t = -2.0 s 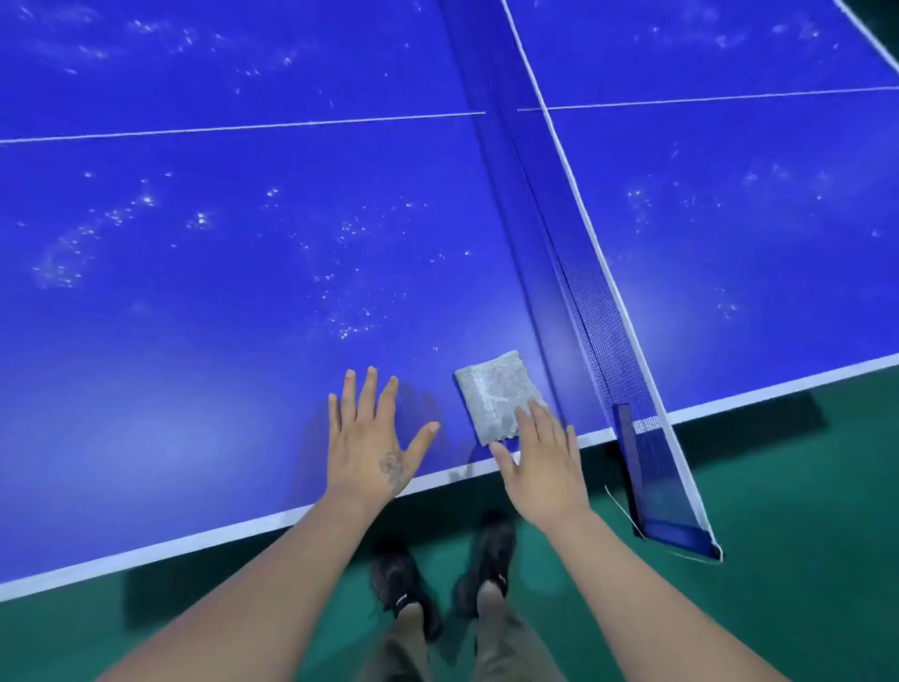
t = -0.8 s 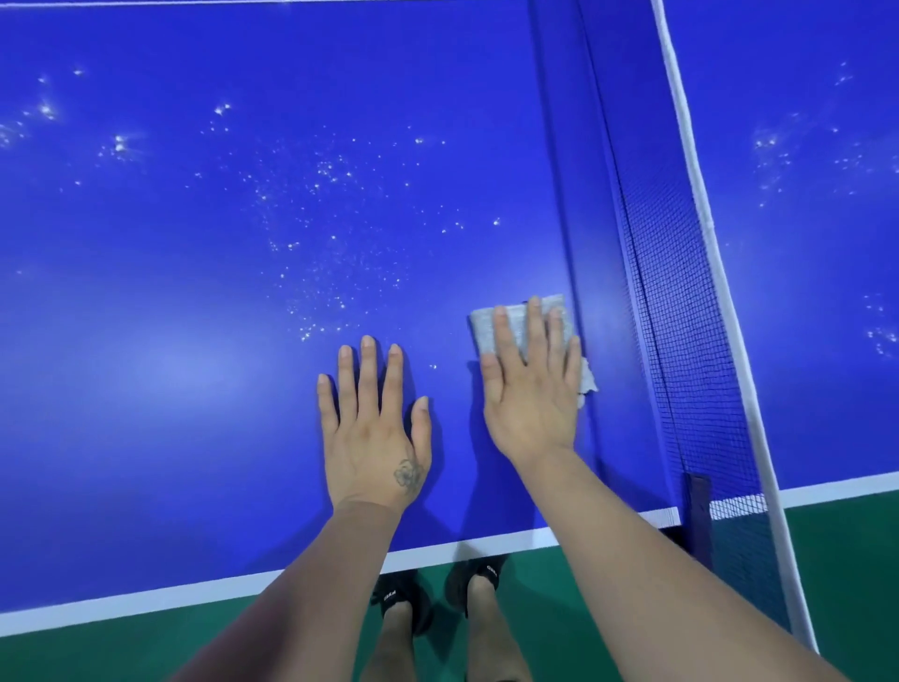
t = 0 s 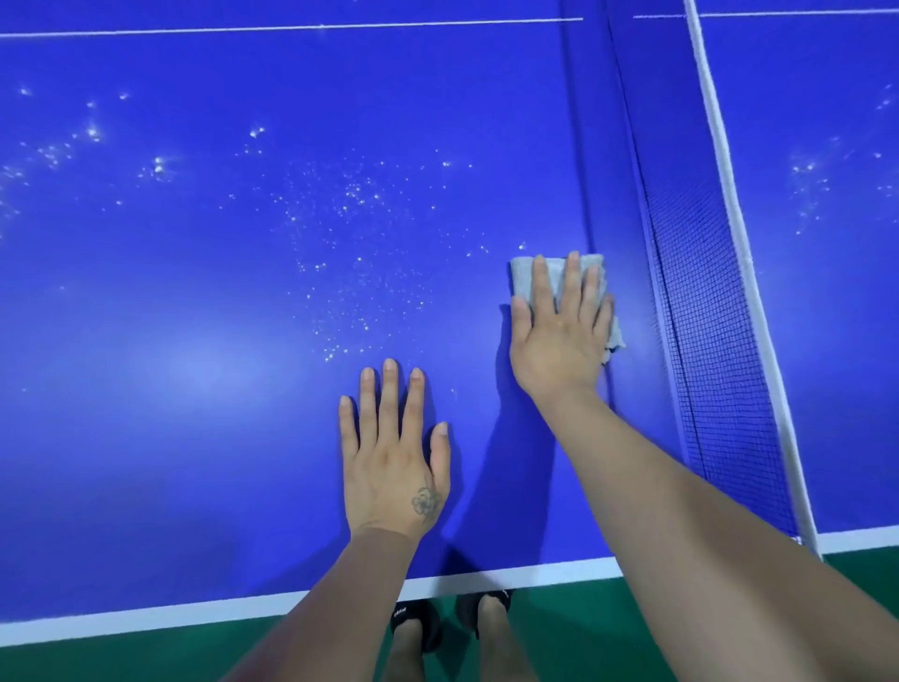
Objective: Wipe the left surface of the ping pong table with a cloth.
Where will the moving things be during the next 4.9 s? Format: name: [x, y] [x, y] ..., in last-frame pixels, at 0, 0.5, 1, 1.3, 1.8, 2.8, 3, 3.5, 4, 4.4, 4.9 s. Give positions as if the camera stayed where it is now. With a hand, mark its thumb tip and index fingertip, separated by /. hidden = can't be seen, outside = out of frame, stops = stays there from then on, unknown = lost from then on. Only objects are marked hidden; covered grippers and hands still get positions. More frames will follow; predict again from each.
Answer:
light gray folded cloth: [563, 309] [582, 392] [567, 262] [541, 285] [597, 253] [569, 203] [554, 208] [570, 132] [521, 158] [527, 55] [477, 48]
left hand: [435, 423]/[408, 374] [431, 425]/[407, 373] [431, 425]/[407, 374] [431, 425]/[407, 373] [388, 271]/[352, 229] [432, 228]/[386, 169] [431, 228]/[387, 176] [429, 233]/[385, 178] [428, 182]/[378, 140] [441, 149]/[384, 105] [471, 78]/[450, 43]
right hand: [523, 298]/[548, 262] [546, 397]/[550, 351] [533, 256]/[548, 219] [507, 290]/[513, 250] [564, 244]/[588, 214] [538, 195]/[561, 166] [521, 212]/[538, 178] [540, 131]/[560, 101] [502, 175]/[497, 140] [501, 55]/[508, 23] [534, 84]/[538, 51]

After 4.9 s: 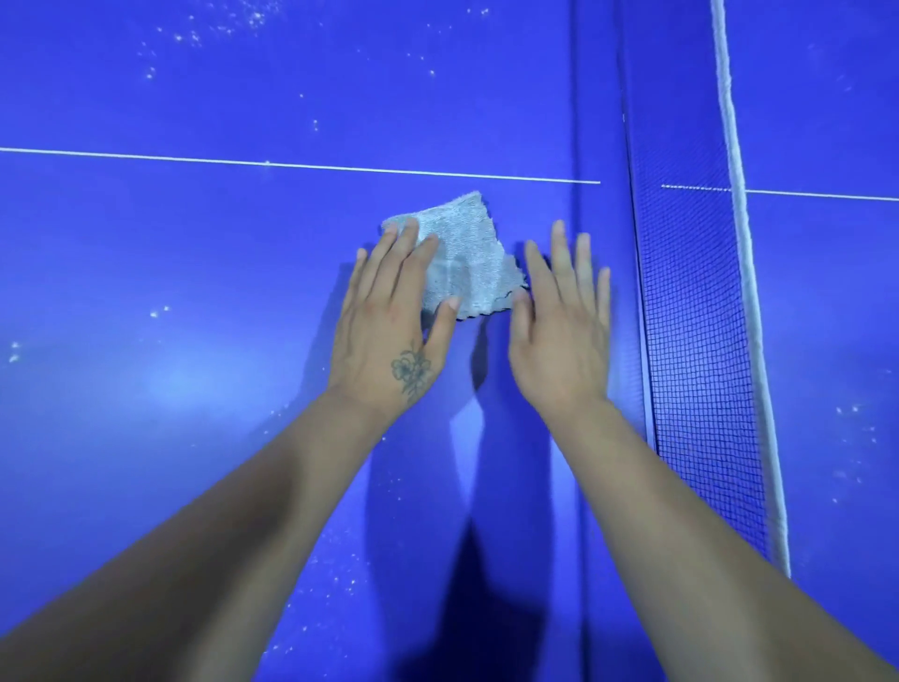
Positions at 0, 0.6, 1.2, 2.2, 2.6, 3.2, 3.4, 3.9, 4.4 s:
light gray folded cloth: [455, 257] [449, 221] [434, 277] [343, 262] [449, 279] [294, 327] [299, 292] [362, 228] [278, 343]
left hand: [445, 291]/[423, 235] [495, 244]/[456, 186] [475, 279]/[456, 237] [381, 260]/[349, 215] [487, 280]/[464, 227] [328, 321]/[296, 272] [338, 287]/[301, 241] [400, 229]/[373, 180] [321, 340]/[277, 291]
right hand: [528, 292]/[537, 243] [561, 322]/[585, 272] [560, 318]/[583, 273] [556, 315]/[584, 271] [558, 317]/[585, 272] [521, 356]/[551, 310] stops

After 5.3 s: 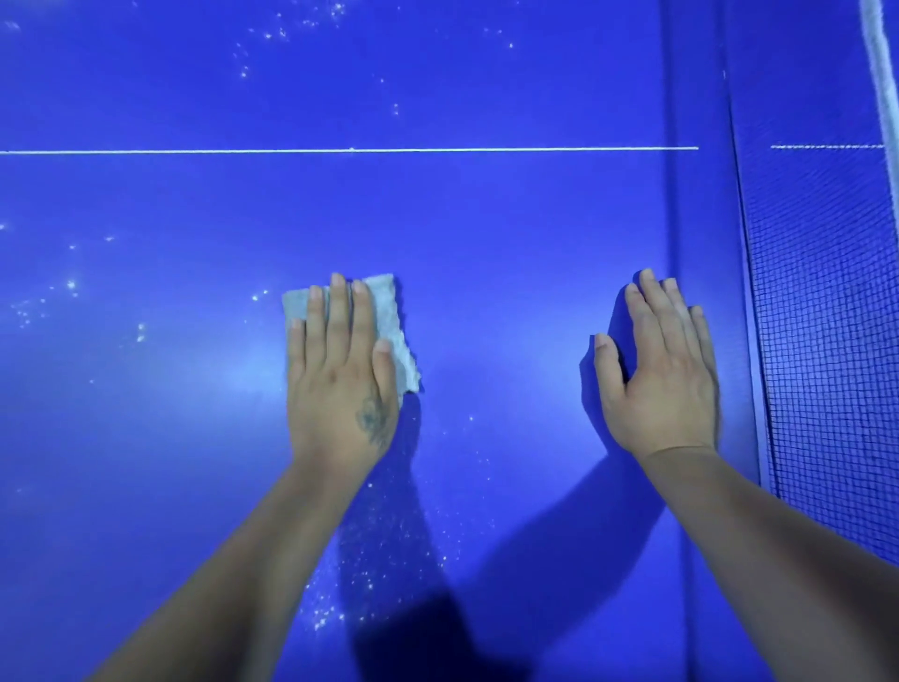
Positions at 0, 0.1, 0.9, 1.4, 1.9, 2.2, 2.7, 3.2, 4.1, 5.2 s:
light gray folded cloth: [348, 342] [378, 381] [363, 388] [501, 390] [360, 402] [463, 481] [408, 358] [460, 554] [434, 678] [439, 681]
left hand: [372, 342]/[348, 290] [405, 382]/[382, 326] [388, 393]/[368, 336] [537, 401]/[526, 335] [389, 408]/[357, 353] [500, 493]/[479, 426] [441, 368]/[416, 311] [499, 564]/[474, 496] outside/[448, 611] outside/[447, 612]
right hand: [612, 334]/[643, 285] [612, 333]/[644, 287] [594, 428]/[605, 374] [594, 427]/[605, 372] [594, 427]/[605, 372] [593, 427]/[606, 372] [592, 429]/[604, 373] [585, 453]/[619, 389] [571, 598]/[591, 530] [575, 603]/[598, 530]

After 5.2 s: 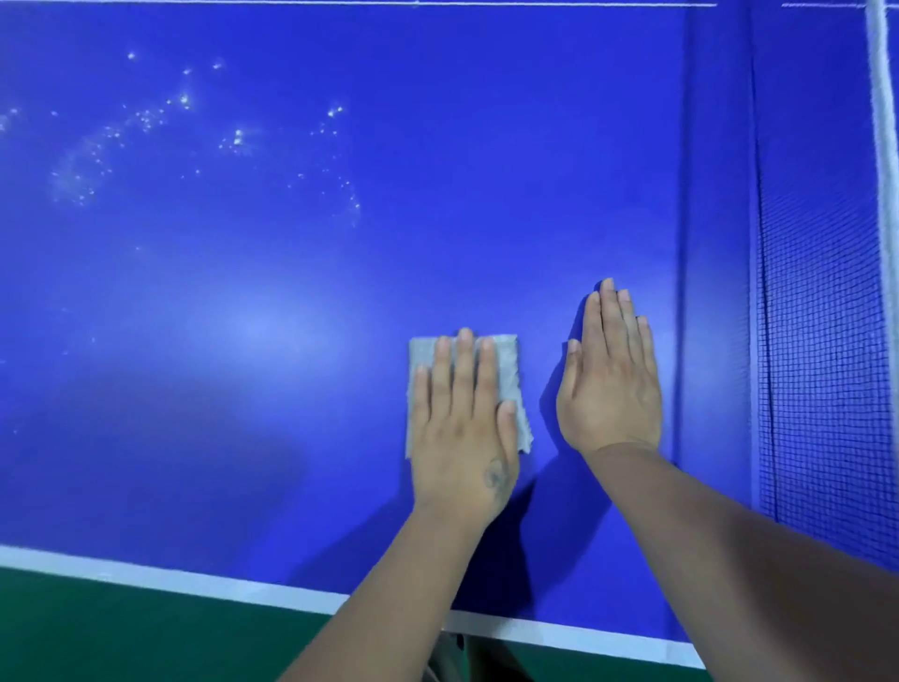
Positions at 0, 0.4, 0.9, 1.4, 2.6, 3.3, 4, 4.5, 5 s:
light gray folded cloth: [466, 395] [372, 325] [490, 463] [311, 470] [290, 497] [282, 357] [327, 226] [338, 318] [312, 195]
left hand: [499, 399]/[476, 342] [397, 329]/[376, 283] [526, 477]/[516, 413] [336, 479]/[317, 422] [324, 502]/[301, 444] [307, 360]/[278, 317] [347, 227]/[334, 185] [366, 326]/[355, 272] [332, 198]/[323, 159]
right hand: [583, 343]/[606, 296] [583, 343]/[605, 296] [583, 344]/[601, 299] [474, 412]/[502, 359] [483, 411]/[506, 364] [481, 412]/[505, 363] [452, 268]/[488, 225] stops

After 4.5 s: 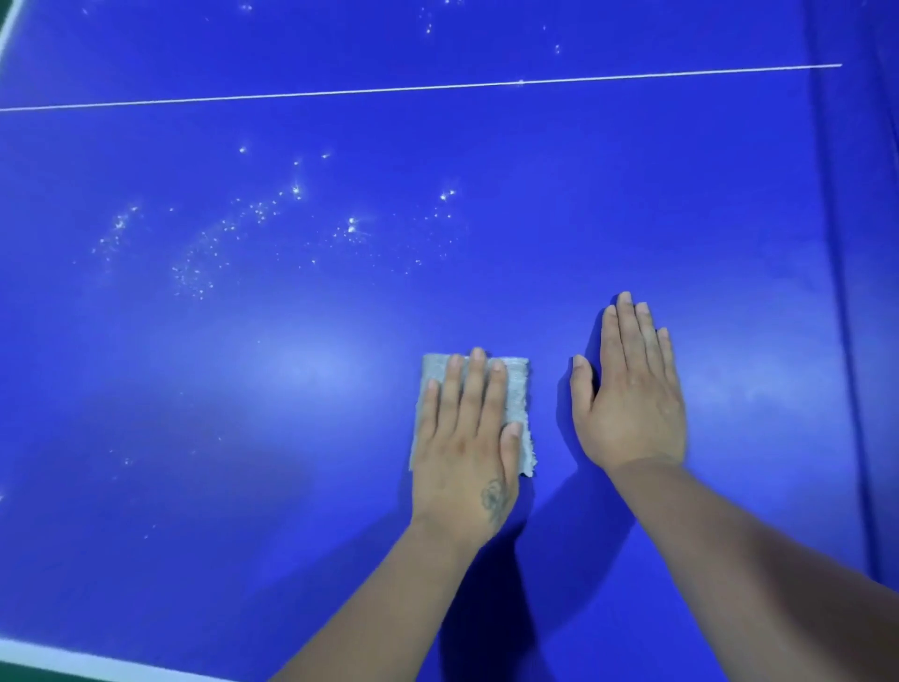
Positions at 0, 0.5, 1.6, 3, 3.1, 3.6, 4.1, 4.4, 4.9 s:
light gray folded cloth: [473, 413] [432, 282] [427, 292] [528, 123] [509, 105] [424, 184] [384, 110] [322, 172] [407, 142]
left hand: [504, 422]/[488, 365] [456, 286]/[439, 244] [449, 296]/[430, 252] [556, 123]/[550, 85] [536, 101]/[528, 64] [451, 185]/[438, 147] [405, 108]/[397, 74] [342, 173]/[332, 140] [429, 141]/[424, 106]
right hand: [590, 357]/[624, 308] [589, 356]/[623, 307] [568, 260]/[607, 217] [573, 265]/[606, 220] [575, 264]/[606, 221] [505, 224]/[539, 188] stops

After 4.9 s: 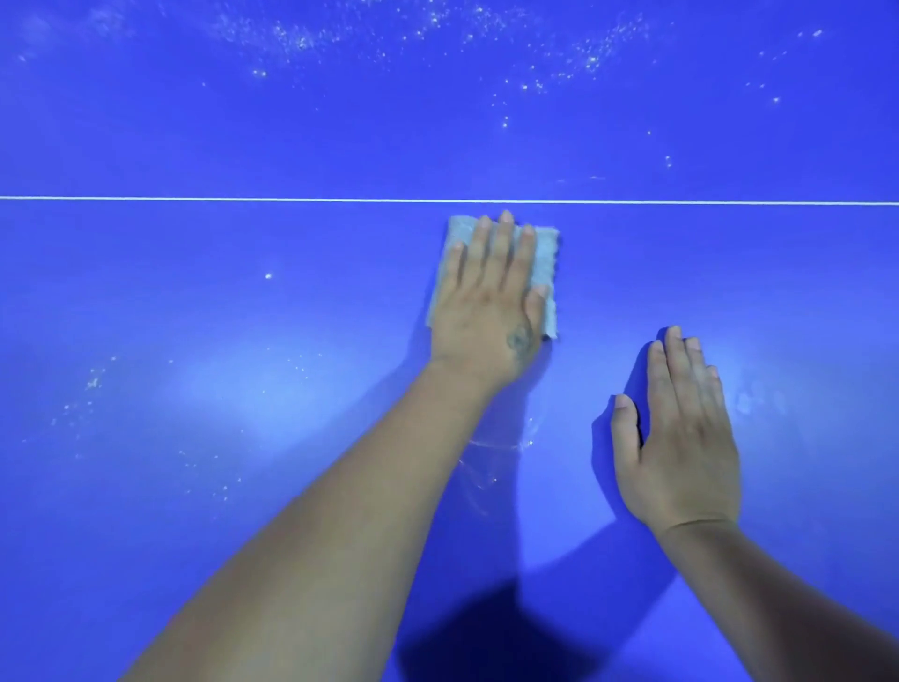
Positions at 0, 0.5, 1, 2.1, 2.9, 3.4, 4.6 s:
light gray folded cloth: [496, 277] [344, 376] [519, 330] [481, 304] [561, 464] [432, 294] [569, 385]
left hand: [532, 285]/[516, 231] [377, 381]/[350, 325] [558, 342]/[542, 284] [520, 315]/[496, 261] [605, 487]/[587, 415] [471, 301]/[435, 251] [609, 406]/[611, 344]
right hand: [633, 398]/[668, 346] [635, 397]/[671, 345] [640, 395]/[671, 345] [649, 396]/[669, 346] [661, 545]/[678, 483] stops

